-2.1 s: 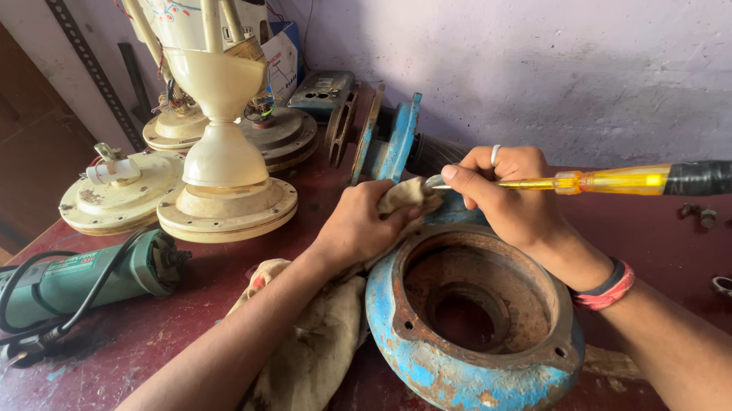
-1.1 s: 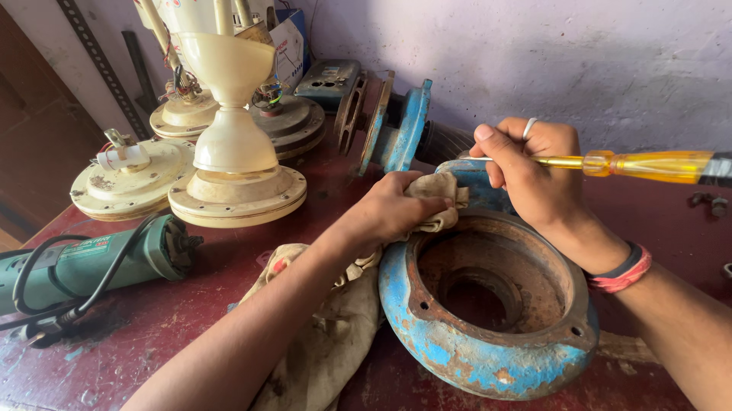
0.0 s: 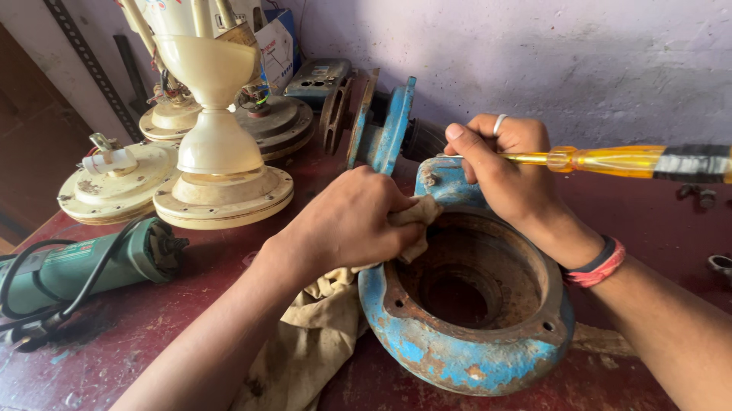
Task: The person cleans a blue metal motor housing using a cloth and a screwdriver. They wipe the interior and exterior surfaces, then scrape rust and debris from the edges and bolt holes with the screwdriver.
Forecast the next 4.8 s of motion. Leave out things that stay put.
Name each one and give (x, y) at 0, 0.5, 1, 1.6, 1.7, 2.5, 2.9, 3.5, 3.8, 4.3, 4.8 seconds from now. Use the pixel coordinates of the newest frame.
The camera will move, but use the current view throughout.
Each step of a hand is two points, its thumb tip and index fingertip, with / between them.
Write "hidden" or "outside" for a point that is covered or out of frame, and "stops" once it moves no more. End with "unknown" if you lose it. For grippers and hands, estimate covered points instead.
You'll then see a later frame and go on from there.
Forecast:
dirty beige cloth: (320, 306) (322, 317) (317, 324) (319, 325) (322, 320) stops
yellow-handled screwdriver: (574, 160) (569, 158) (560, 160) (560, 159) (558, 161) (496, 130) (515, 147) (611, 211) (632, 225) (605, 239) (589, 230)
left hand: (419, 227)/(406, 227) (426, 233)/(414, 235) (428, 234)/(420, 225) (418, 214)/(425, 224) (398, 194)/(419, 191) (386, 184)/(392, 203) (390, 197)/(391, 209) (393, 195)/(419, 192) (403, 206)/(425, 210) (394, 193)/(407, 208) (394, 198)/(399, 214)
right hand: (453, 129)/(453, 157) (451, 129)/(455, 162) (452, 131)/(451, 157) (456, 134)/(455, 160) (453, 139)/(452, 161) (436, 198)/(438, 198) (438, 168)/(438, 169) outside (634, 248)/(659, 237) (594, 264)/(613, 238) (569, 255)/(567, 237)

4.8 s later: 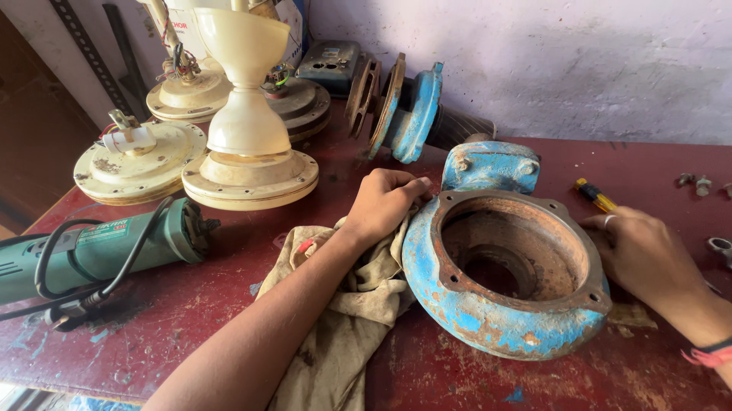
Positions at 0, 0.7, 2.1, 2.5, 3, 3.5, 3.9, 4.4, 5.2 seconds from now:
dark green sandpaper strip: (595, 234) (470, 185) (463, 185) (466, 188) (470, 192) (462, 196) (458, 189) hidden hidden
right hand: (587, 236)/(585, 220) (458, 195)/(453, 191) (476, 187)/(459, 189) (468, 193)/(452, 192) (467, 193)/(455, 188) (466, 191)/(453, 191) (465, 191)/(451, 190) (467, 190)/(456, 189) (477, 197)/(456, 196)

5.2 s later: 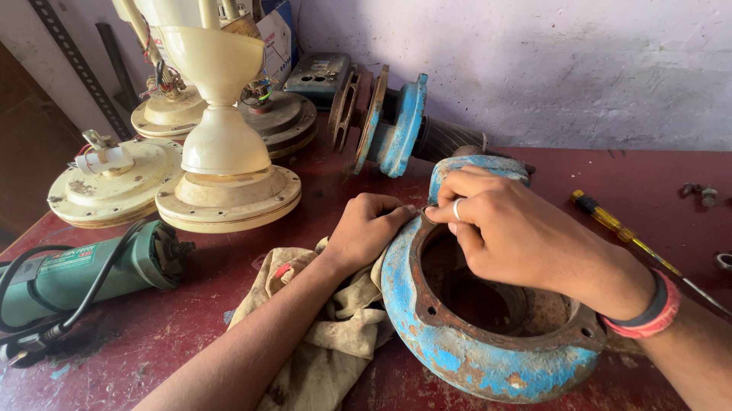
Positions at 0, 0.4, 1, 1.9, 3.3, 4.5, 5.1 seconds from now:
right hand: (460, 220)/(438, 219) (468, 219)/(446, 217) (451, 221)/(442, 214) (448, 227)/(435, 217) (483, 235)/(438, 221) (451, 217)/(447, 213) (458, 215)/(464, 212)

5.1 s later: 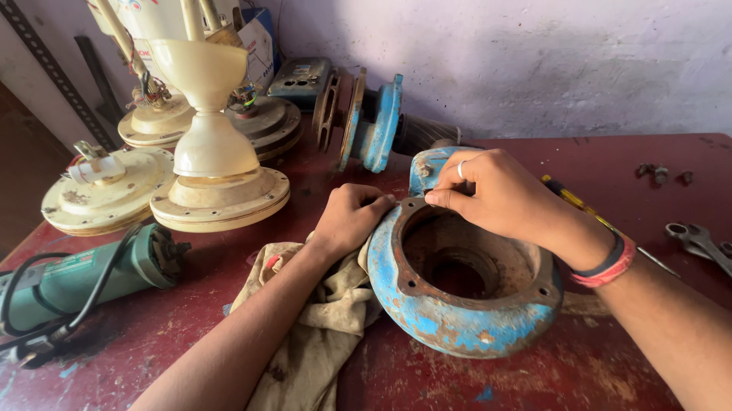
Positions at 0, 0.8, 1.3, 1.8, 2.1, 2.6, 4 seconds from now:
dark green sandpaper strip: (455, 190) (455, 187) (458, 195) (439, 185) (447, 191) (435, 195) (447, 191)
left hand: (391, 196)/(390, 201) (445, 185)/(444, 182) (443, 197)/(468, 190) (443, 183)/(443, 178) (450, 200)/(451, 193) (445, 203)/(436, 194) (456, 195)/(463, 182)
right hand: (432, 198)/(438, 195) (457, 190)/(455, 190) (515, 148)/(506, 147) (504, 157)/(495, 153) (501, 157)/(489, 154) (504, 162)/(488, 159) (499, 166)/(481, 168)

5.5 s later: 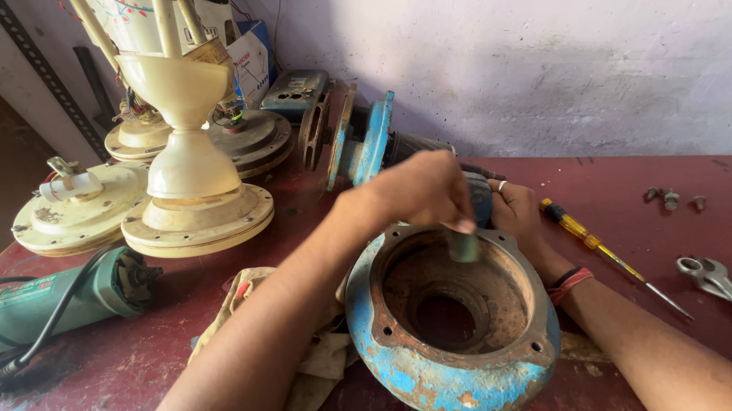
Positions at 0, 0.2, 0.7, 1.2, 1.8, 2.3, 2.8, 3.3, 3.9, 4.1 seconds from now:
dark green sandpaper strip: (462, 241) (440, 236) (463, 238) (471, 233) (455, 237) (423, 217) (409, 221) (402, 220) (465, 213) (405, 219)
left hand: (463, 229)/(463, 216) (450, 225)/(451, 212) (466, 229)/(459, 215) (471, 225)/(462, 214) (453, 241)/(466, 212) (437, 224)/(427, 208) (427, 228)/(413, 215) (419, 225)/(400, 213) (466, 220)/(448, 206) (425, 221)/(403, 213)

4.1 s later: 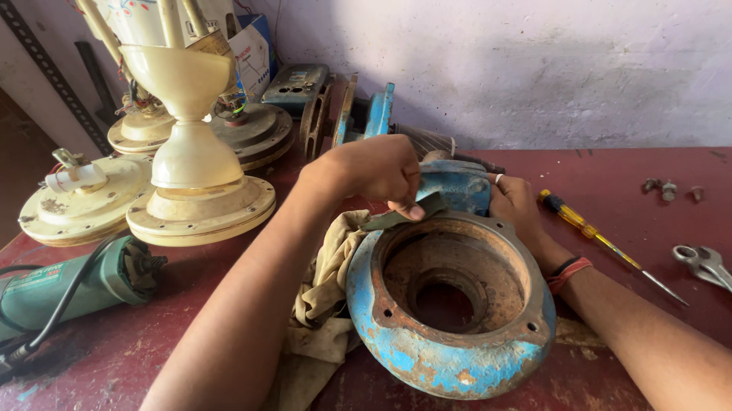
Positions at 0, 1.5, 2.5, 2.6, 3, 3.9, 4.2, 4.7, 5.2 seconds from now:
dark green sandpaper strip: (405, 213) (409, 208) (451, 209) (456, 212) (428, 208) (388, 216) (387, 218) (387, 215) (394, 214)
left hand: (425, 215)/(403, 208) (429, 214)/(410, 201) (456, 216)/(439, 202) (465, 221)/(450, 204) (437, 213)/(420, 203) (406, 221)/(395, 211) (402, 221)/(391, 213) (401, 219)/(388, 211) (407, 217)/(391, 207)

